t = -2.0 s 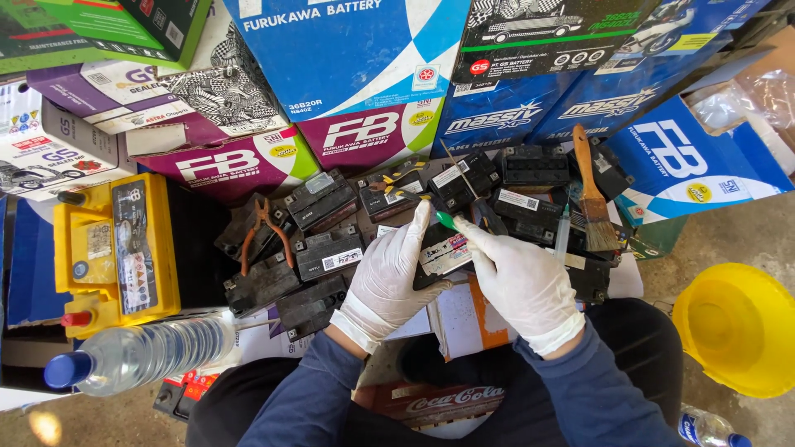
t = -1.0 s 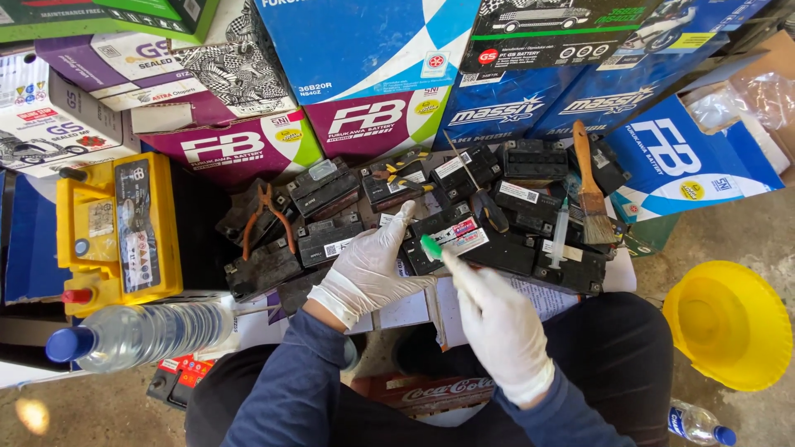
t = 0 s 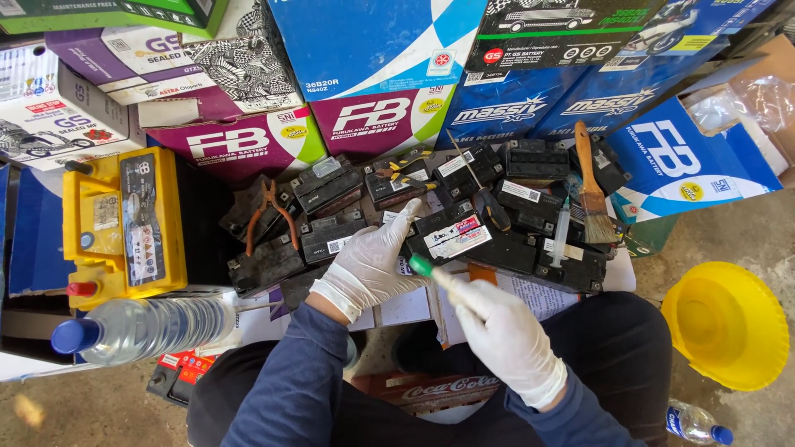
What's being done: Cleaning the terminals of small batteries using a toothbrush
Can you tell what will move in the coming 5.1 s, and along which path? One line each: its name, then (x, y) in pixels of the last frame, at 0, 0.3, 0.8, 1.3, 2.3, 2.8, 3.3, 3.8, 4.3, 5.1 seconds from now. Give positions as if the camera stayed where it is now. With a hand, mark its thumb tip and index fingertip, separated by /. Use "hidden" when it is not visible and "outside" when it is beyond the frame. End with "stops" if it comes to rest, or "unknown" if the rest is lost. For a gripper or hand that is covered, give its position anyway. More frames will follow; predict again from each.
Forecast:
green toothbrush: (429, 269) (447, 257) (470, 237) (451, 252) (475, 232) (453, 237) (473, 219) (464, 201) stops
left hand: (428, 281)/(417, 199) (428, 279)/(417, 200) (433, 291)/(416, 208) (434, 257)/(419, 214) (428, 257)/(421, 216) (430, 257)/(420, 213) (445, 280)/(428, 212) (438, 284)/(429, 214) stops
right hand: (460, 303)/(437, 268) (467, 289)/(457, 255) (488, 274)/(477, 248) (466, 288)/(462, 254) (496, 274)/(485, 236) (470, 273)/(463, 236) (494, 252)/(479, 223) (493, 207)/(475, 202) (486, 181)/(471, 187) (475, 190)/(469, 196)

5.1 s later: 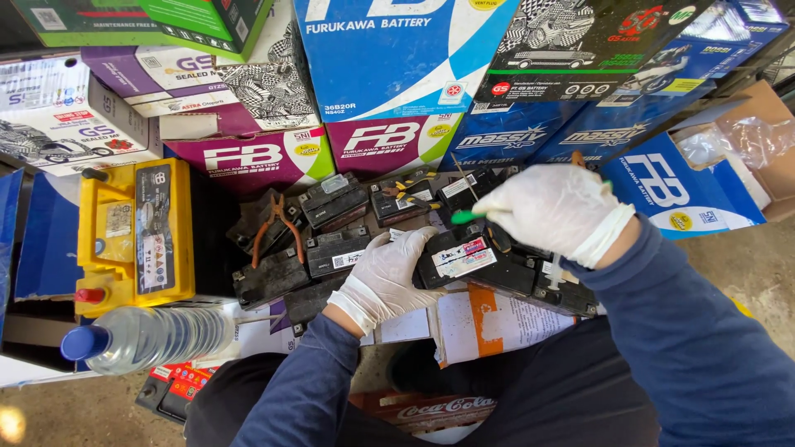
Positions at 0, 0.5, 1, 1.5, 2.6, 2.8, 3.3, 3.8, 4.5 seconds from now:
green toothbrush: (471, 215) (483, 227) (519, 230) (515, 270) (474, 290) (520, 272) (511, 273) (481, 300) (498, 265)
right hand: (484, 211)/(477, 216) (511, 244)/(495, 227) (537, 263)/(529, 236) (529, 297)/(518, 273) (491, 320)/(483, 301) (526, 300)/(525, 275) (524, 303)/(512, 276) (495, 330)/(486, 305) (508, 291)/(499, 273)

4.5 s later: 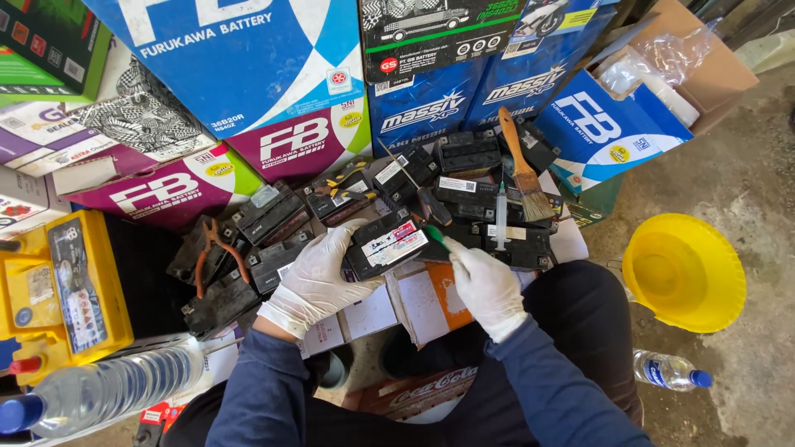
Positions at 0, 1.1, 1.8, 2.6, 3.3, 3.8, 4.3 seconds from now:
green toothbrush: (441, 238) (429, 250) (447, 234) (392, 253) (359, 316) (329, 294) (338, 265)
small black battery with white and pink label: (386, 245) (383, 243) (386, 241) (353, 255) (317, 243) (321, 238) (327, 241)
left hand: (379, 286)/(370, 221) (373, 280)/(366, 222) (393, 278)/(369, 208) (310, 226)/(335, 204) (262, 226)/(308, 217) (270, 228)/(315, 215) (278, 225)/(316, 225)
right hand: (456, 261)/(444, 245) (446, 277)/(440, 252) (458, 260)/(452, 237) (413, 285)/(402, 249) (390, 331)/(367, 311) (360, 301)/(338, 289) (362, 271)/(350, 265)

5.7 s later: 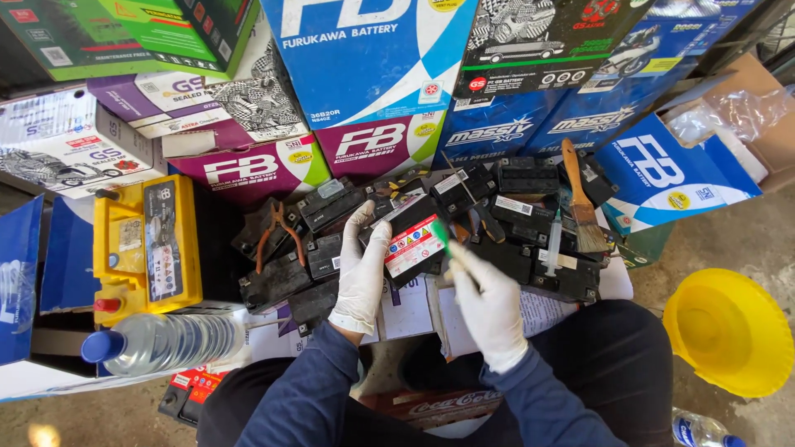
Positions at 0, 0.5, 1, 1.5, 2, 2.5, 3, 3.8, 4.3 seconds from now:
green toothbrush: (445, 240) (445, 256) (432, 245) (436, 250) (448, 238) (452, 234) (436, 236) stops
small black battery with white and pink label: (410, 238) (410, 228) (427, 239) (427, 249) (424, 250) (430, 249) (419, 249) stops
left hand: (382, 226)/(372, 205) (402, 233)/(376, 201) (430, 261)/(407, 213) (431, 277)/(415, 225) (432, 276)/(418, 222) (414, 259)/(416, 224) (415, 261)/(411, 222) (420, 264)/(414, 223) (421, 267)/(414, 224)
right hand: (453, 269)/(453, 243) (459, 280)/(450, 256) (448, 274)/(439, 244) (456, 280)/(443, 249) (467, 269)/(454, 235) (470, 261)/(458, 231) (457, 264)/(442, 231) (454, 275)/(441, 239) (454, 278)/(442, 240)

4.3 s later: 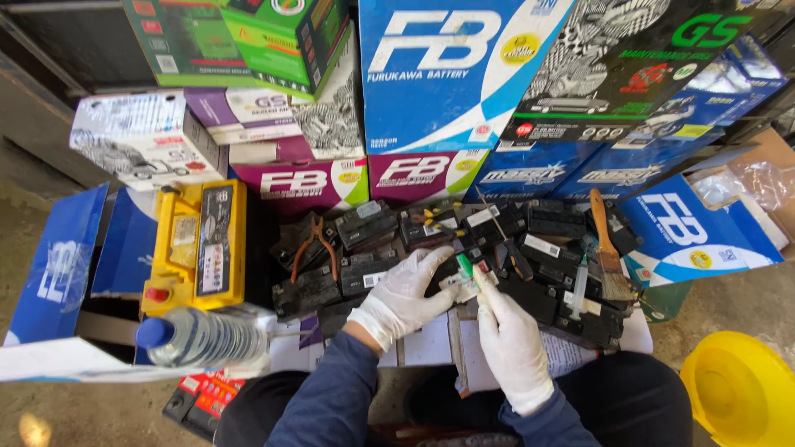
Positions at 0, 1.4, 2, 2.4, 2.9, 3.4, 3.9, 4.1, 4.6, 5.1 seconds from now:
green toothbrush: (468, 268) (461, 275) (485, 276) (494, 273) (494, 271) (449, 276) (431, 302) (475, 277) (493, 270) (490, 268)
left hand: (455, 291)/(451, 249) (454, 317)/(442, 238) (451, 323)/(438, 241) (450, 324)/(442, 248) (451, 320)/(441, 245) (444, 315)/(435, 261) (445, 308)/(435, 260) (444, 316)/(432, 265) stops
right hand: (485, 306)/(476, 268) (477, 305)/(469, 270) (496, 310)/(490, 275) (508, 305)/(498, 270) (508, 305)/(501, 271) (464, 306)/(455, 273) (451, 330)/(436, 300) (491, 310)/(484, 276) (507, 305)/(502, 270) (501, 304)/(494, 274)

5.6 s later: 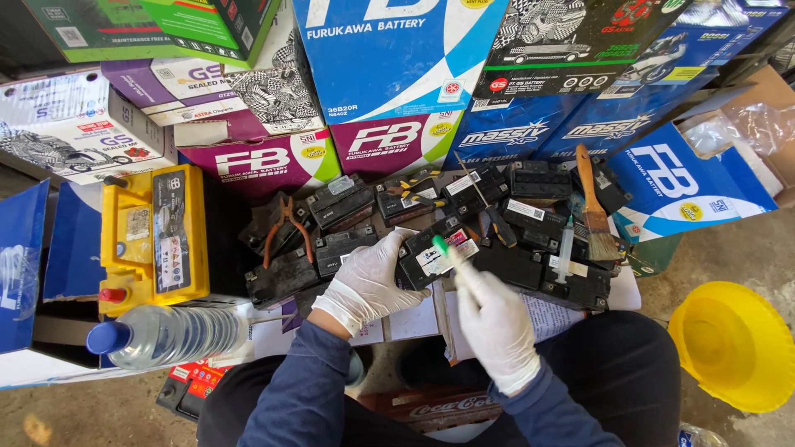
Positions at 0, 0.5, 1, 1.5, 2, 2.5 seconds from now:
green toothbrush: (445, 250) (435, 260) (428, 267) (440, 264) (569, 224) (530, 219)
left hand: (425, 293)/(415, 238) (425, 295)/(417, 235) (434, 300)/(417, 236) (433, 295)/(420, 232) (433, 304)/(429, 224) (427, 287)/(432, 210)
right hand: (460, 282)/(454, 247) (453, 295)/(442, 259) (448, 299)/(436, 266) (460, 296)/(448, 262) (570, 253)/(575, 220) (534, 249)/(535, 219)

